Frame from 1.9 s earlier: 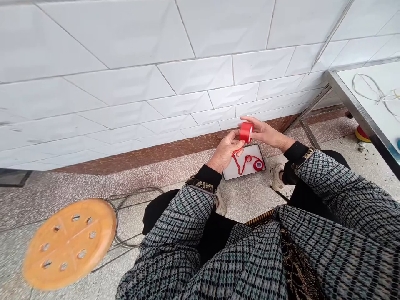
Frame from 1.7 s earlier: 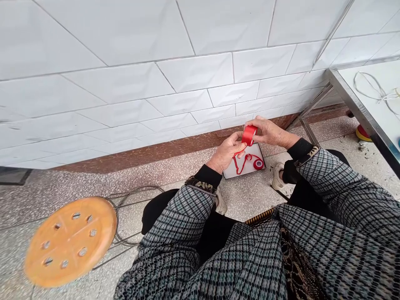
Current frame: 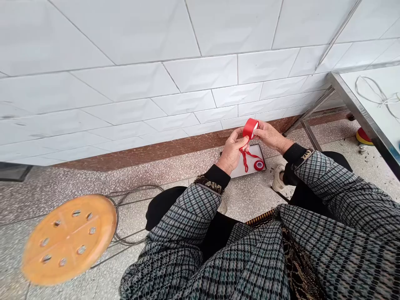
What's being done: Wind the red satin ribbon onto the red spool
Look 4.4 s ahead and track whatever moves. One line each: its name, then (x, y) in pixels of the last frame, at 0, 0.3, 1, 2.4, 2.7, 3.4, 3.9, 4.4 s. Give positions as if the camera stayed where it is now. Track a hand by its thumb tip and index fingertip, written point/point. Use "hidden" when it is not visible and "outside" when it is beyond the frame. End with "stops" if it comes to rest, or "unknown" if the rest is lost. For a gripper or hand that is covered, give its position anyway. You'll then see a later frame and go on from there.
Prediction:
red ribbon spool with white core: (251, 128) (249, 130) (248, 133) (307, 91) (290, 93) (309, 86) (268, 107) (256, 113)
red satin ribbon: (244, 156) (244, 156) (239, 160) (245, 156) (263, 183) (212, 146) (253, 186) (245, 148)
left hand: (252, 136)/(247, 132) (251, 134)/(246, 131) (249, 138)/(247, 136) (193, 185)/(199, 186) (235, 151)/(239, 152) (185, 156)/(193, 150) (243, 118)/(250, 128) (246, 120)/(242, 124)
right hand: (250, 134)/(249, 127) (248, 134)/(248, 130) (248, 139)/(243, 122) (308, 94)/(305, 79) (292, 98)/(287, 84) (310, 88)/(307, 75) (269, 113)/(257, 106) (258, 117)/(244, 114)

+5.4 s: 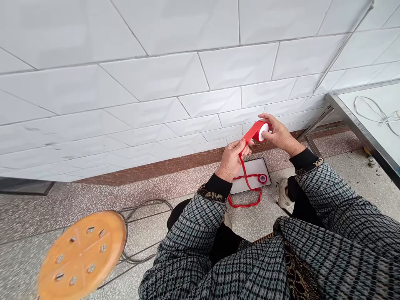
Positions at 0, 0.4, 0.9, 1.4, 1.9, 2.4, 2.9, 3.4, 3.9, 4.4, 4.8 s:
red ribbon spool with white core: (261, 131) (258, 131) (258, 129) (255, 132) (254, 133) (251, 136) (251, 138) (251, 140) (252, 149) (258, 144) (258, 144)
red satin ribbon: (245, 173) (248, 172) (246, 175) (247, 176) (247, 177) (247, 180) (245, 179) (243, 179) (241, 183) (245, 180) (246, 180)
left hand: (248, 137)/(252, 147) (250, 140)/(252, 147) (256, 142)/(259, 146) (255, 141)/(258, 148) (255, 141)/(259, 149) (254, 141)/(245, 147) (256, 144)/(247, 132) (256, 148)/(252, 137) (256, 157)/(254, 154) (252, 154)/(247, 156) (246, 152)/(241, 156)
right hand: (263, 135)/(256, 117) (260, 133)/(254, 122) (259, 131)/(255, 124) (253, 132)/(254, 131) (251, 133)/(252, 133) (248, 137)/(245, 140) (248, 138)/(247, 142) (250, 142)/(249, 145) (252, 152)/(248, 145) (262, 145)/(254, 139) (262, 145)/(254, 139)

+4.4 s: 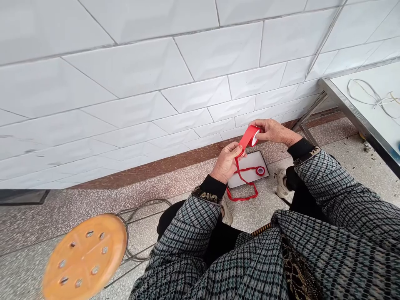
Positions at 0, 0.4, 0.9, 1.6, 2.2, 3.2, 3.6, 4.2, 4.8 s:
red ribbon spool with white core: (252, 136) (252, 136) (254, 130) (255, 131) (251, 135) (245, 136) (244, 142) (253, 138) (252, 133)
left hand: (245, 146)/(241, 149) (238, 144)/(234, 149) (242, 144)/(238, 146) (246, 150)/(243, 155) (250, 147)/(246, 153) (245, 143)/(244, 138) (245, 148)/(243, 144) (246, 149)/(242, 149) (244, 146)/(241, 146)
right hand: (256, 137)/(247, 132) (255, 137)/(247, 131) (256, 133)/(250, 126) (257, 134)/(254, 128) (249, 140)/(249, 133) (244, 140)/(246, 139) unknown

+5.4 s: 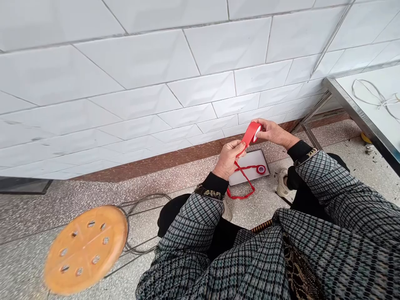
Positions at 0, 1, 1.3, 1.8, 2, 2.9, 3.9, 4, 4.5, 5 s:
red satin ribbon: (243, 172) (242, 173) (241, 174) (238, 175) (241, 172) (252, 173) (242, 175) stops
left hand: (248, 143)/(247, 150) (240, 137)/(237, 151) (245, 135)/(238, 153) (245, 135)/(241, 152) (248, 139)/(241, 146) (246, 136)/(242, 140) (247, 140)/(243, 144) (247, 141)/(241, 146) (250, 139)/(243, 147) (252, 140)/(245, 136)
right hand: (256, 136)/(250, 128) (247, 136)/(248, 133) (247, 136)/(251, 135) (246, 136)/(249, 136) (246, 136)/(248, 135) (246, 134)/(248, 134) (250, 134)/(253, 134) (250, 134)/(253, 134) (247, 135)/(250, 134) (245, 139)/(245, 136)

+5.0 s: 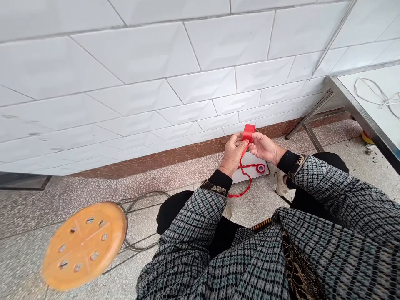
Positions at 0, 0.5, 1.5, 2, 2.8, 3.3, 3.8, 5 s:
red ribbon spool with white core: (249, 133) (247, 139) (253, 131) (251, 132) (248, 134) (246, 137) (251, 137) (258, 142)
left hand: (252, 138)/(245, 134) (248, 144)/(245, 140) (250, 142)/(249, 149) (250, 140)/(250, 148) (249, 140)/(246, 134) (248, 143)/(244, 138) (244, 130)/(242, 136) (244, 129)/(242, 136)
right hand: (245, 137)/(245, 135) (248, 143)/(242, 131) (252, 133)/(252, 131) (248, 132)/(249, 134) (247, 136)/(246, 136) (246, 139)/(241, 131) (255, 138)/(248, 132) (262, 144)/(257, 139)

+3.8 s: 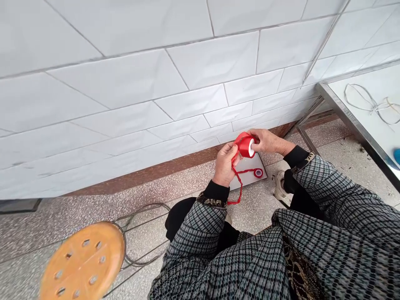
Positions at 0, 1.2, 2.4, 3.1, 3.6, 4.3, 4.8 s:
red ribbon spool with white core: (247, 147) (254, 150) (249, 157) (249, 152) (250, 152) (251, 158) (252, 159)
red satin ribbon: (238, 178) (236, 177) (230, 175) (242, 180) stops
left hand: (239, 142)/(238, 147) (239, 142)/(238, 149) (225, 138)/(223, 148) (242, 151)/(240, 146) (246, 156)/(247, 151) (244, 157)/(243, 162) (244, 162)/(242, 165)
right hand: (250, 147)/(244, 141) (258, 152)/(253, 147) (252, 161)/(250, 156) (251, 153)/(247, 148) (249, 153)/(246, 149) (252, 159)/(248, 154) (255, 160)/(250, 156)

